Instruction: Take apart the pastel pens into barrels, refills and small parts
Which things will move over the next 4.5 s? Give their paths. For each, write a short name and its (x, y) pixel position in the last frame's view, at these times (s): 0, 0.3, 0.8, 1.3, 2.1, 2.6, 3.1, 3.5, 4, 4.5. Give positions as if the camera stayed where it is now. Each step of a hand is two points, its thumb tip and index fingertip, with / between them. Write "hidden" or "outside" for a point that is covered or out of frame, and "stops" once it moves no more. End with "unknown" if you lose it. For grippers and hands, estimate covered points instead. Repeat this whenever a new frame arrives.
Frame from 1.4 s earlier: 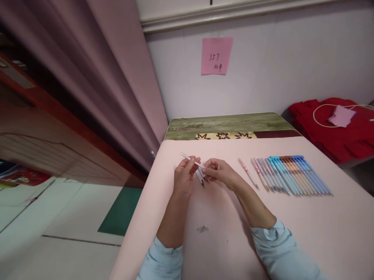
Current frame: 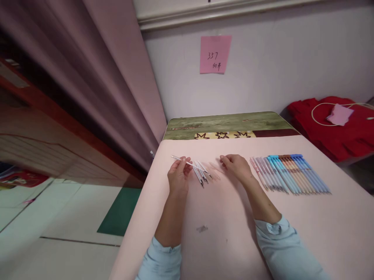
pink pen barrel: (221, 162) (206, 170) (207, 166) (215, 168) hidden hidden hidden hidden hidden hidden
pink pen barrel: (248, 173) (248, 173) (248, 173) (248, 168) (202, 166) (199, 167) (202, 170) stops
white pen refill: (187, 162) (195, 166) (198, 173) hidden hidden hidden hidden hidden hidden hidden
clear pink pen grip: (176, 158) (183, 157) (172, 169) (176, 170) hidden hidden hidden hidden hidden hidden
clear pink pen grip: hidden hidden hidden hidden (192, 154) (190, 154) (185, 155) (184, 156) (183, 156) (181, 156)
left hand: (186, 158)/(185, 158) (192, 158)/(190, 159) (172, 168)/(170, 171) (177, 172)/(175, 177) (199, 162)/(203, 160) (198, 161)/(198, 159) (195, 159)/(193, 159) (194, 158)/(192, 159) (194, 158)/(191, 159) (190, 157)/(187, 158)
right hand: (221, 157)/(222, 166) (203, 173)/(206, 176) (208, 170)/(210, 174) (246, 167)/(251, 168) (201, 162)/(201, 169) (200, 171)/(202, 178) (199, 172)/(203, 172) (199, 170)/(202, 170) (200, 166)/(202, 173) (201, 166)/(201, 176)

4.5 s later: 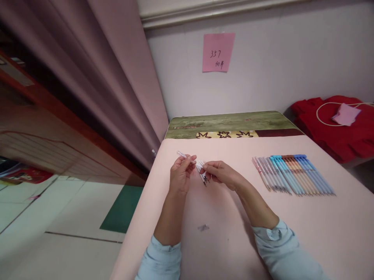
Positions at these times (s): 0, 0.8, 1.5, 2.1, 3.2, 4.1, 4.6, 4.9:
pink pen barrel: (206, 167) (215, 159) (214, 161) (207, 165) (207, 186) (203, 197) (222, 163) hidden
pink pen barrel: (261, 174) (261, 174) (261, 174) (261, 174) (262, 168) (255, 166) (248, 173) (248, 173)
gray pen barrel: (266, 174) (266, 174) (266, 174) (266, 174) hidden hidden (277, 140) (265, 141)
clear pink pen grip: (182, 155) (175, 168) (176, 168) hidden hidden hidden hidden hidden
white pen refill: hidden (210, 154) (209, 156) (199, 162) (196, 167) (202, 173) hidden hidden
left hand: (191, 156)/(189, 157) (174, 170)/(175, 172) (175, 170)/(176, 171) (202, 162)/(202, 163) (192, 162)/(191, 161) (203, 198)/(206, 200) (221, 164)/(226, 167) (215, 161)/(224, 161)
right hand: (202, 166)/(202, 175) (213, 158)/(213, 161) (212, 161)/(212, 162) (203, 164)/(205, 168) (259, 165)/(263, 165) (250, 166)/(255, 166) (256, 144)/(251, 144) (243, 147)/(240, 145)

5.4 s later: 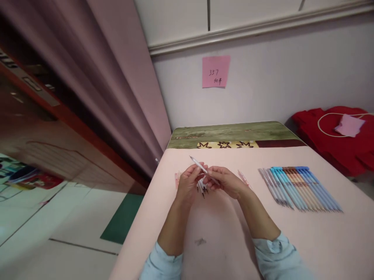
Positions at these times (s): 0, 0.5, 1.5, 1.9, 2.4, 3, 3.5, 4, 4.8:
gray pen barrel: (207, 173) (199, 176) (199, 173) (197, 177) (200, 177) (201, 176) (200, 176) (203, 177) (217, 173)
clear gray pen grip: (194, 160) (188, 162) (185, 161) (185, 161) (185, 163) (185, 163) (183, 164) (182, 164) (173, 164)
left hand: (200, 167)/(203, 165) (195, 168)/(198, 165) (196, 168)/(196, 169) (193, 168)/(194, 165) (194, 167)/(193, 168) (194, 167)/(193, 167) (194, 167)/(192, 167) (194, 167)/(191, 167) (182, 166)/(181, 166)
right hand: (208, 172)/(206, 178) (203, 176)/(200, 187) (201, 173)/(198, 182) (199, 175)/(196, 186) (201, 172)/(200, 184) (201, 173)/(201, 180) (199, 174)/(199, 183) (202, 171)/(204, 182) (216, 173)/(220, 176)

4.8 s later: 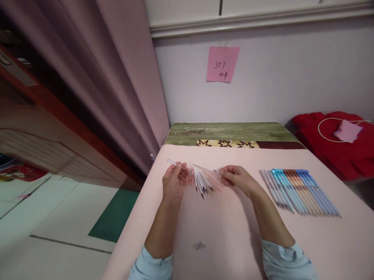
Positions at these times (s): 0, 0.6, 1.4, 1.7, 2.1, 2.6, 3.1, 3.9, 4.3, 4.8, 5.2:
pink pen barrel: (250, 189) (250, 189) (250, 189) (250, 189) (250, 189) (248, 182) (209, 177) (201, 180) (202, 179) stops
gray pen barrel: (220, 173) (213, 181) (222, 171) (226, 172) (222, 175) (222, 175) hidden hidden hidden hidden hidden
clear gray pen grip: (172, 162) (184, 162) (201, 169) (178, 166) (171, 180) (173, 179) hidden hidden hidden hidden hidden
white pen refill: (204, 168) (203, 176) (203, 186) (198, 184) hidden hidden hidden hidden hidden hidden hidden
clear pink pen grip: hidden hidden hidden hidden hidden hidden (195, 162) (191, 159) (186, 160) stops
left hand: (182, 164)/(180, 164) (194, 166)/(194, 164) (207, 179)/(206, 178) (185, 174)/(184, 173) (172, 182)/(169, 187) (172, 175)/(170, 181) (205, 168)/(208, 169) (199, 169)/(200, 166) (196, 166)/(194, 166) stops
right hand: (218, 173)/(222, 176) (212, 181)/(213, 183) (225, 171)/(224, 174) (226, 170)/(226, 174) (244, 171)/(247, 175) (248, 183)/(250, 184) (205, 173)/(204, 183) (202, 179)/(196, 189) (202, 172)/(200, 185) (201, 176)/(202, 181) (202, 177)/(202, 178)

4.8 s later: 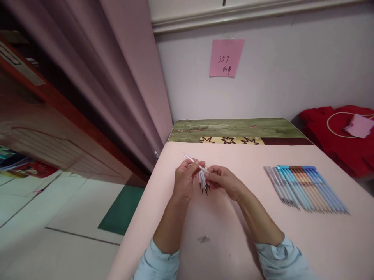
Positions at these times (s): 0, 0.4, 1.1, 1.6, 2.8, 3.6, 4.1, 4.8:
pink pen barrel: (208, 173) (208, 173) (221, 169) (212, 174) (226, 168) (228, 168) hidden hidden
gray pen barrel: (273, 184) (273, 184) (273, 184) (273, 184) (273, 184) (261, 173) (216, 176) (207, 173)
clear pink pen grip: (188, 157) (188, 158) (170, 157) (189, 159) (188, 170) hidden hidden hidden
white pen refill: hidden hidden (190, 165) (201, 168) (201, 176) hidden hidden hidden
clear gray pen grip: hidden hidden hidden hidden hidden hidden (203, 161) (191, 157)
left hand: (200, 161)/(197, 162) (200, 161)/(197, 162) (181, 156)/(178, 158) (201, 161)/(196, 162) (190, 172)/(185, 179) (192, 167)/(187, 173) (209, 165)/(211, 164) (200, 161)/(198, 163)
right hand: (205, 172)/(206, 177) (206, 172)/(206, 174) (219, 169)/(223, 173) (208, 177)/(214, 180) (228, 166)/(229, 169) (265, 176)/(267, 175) (210, 167)/(208, 177) (204, 173)/(207, 176)

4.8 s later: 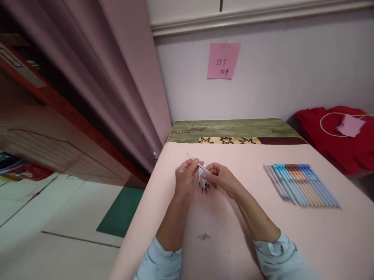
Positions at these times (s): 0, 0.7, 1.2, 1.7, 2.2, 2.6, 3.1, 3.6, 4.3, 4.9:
gray pen barrel: (207, 171) (208, 169) (209, 170) (222, 165) (219, 167) (212, 170) (224, 167) (226, 168) stops
gray pen: (275, 183) (275, 183) (275, 183) (275, 183) (275, 183) (275, 183) (275, 183) (275, 183) (281, 180) (274, 200)
clear gray pen grip: (191, 157) (188, 157) (188, 156) (175, 156) (190, 167) hidden hidden hidden hidden hidden
white pen refill: hidden hidden hidden (212, 158) (209, 159) (201, 163) (200, 170) (203, 177) hidden hidden
left hand: (199, 160)/(198, 162) (197, 159)/(195, 161) (197, 159)/(195, 161) (185, 158)/(183, 161) (195, 169)/(190, 174) (201, 162)/(203, 161) (202, 164)/(200, 169) (206, 169)/(203, 172) (206, 174)/(202, 175) (217, 228)/(213, 217)
right hand: (204, 172)/(207, 175) (206, 170)/(208, 173) (208, 165)/(207, 176) (216, 165)/(221, 169) (214, 163)/(216, 171) (209, 167)/(208, 176) (224, 166)/(225, 170) (228, 165)/(230, 171) (282, 186)/(285, 183) (269, 199)/(269, 199)

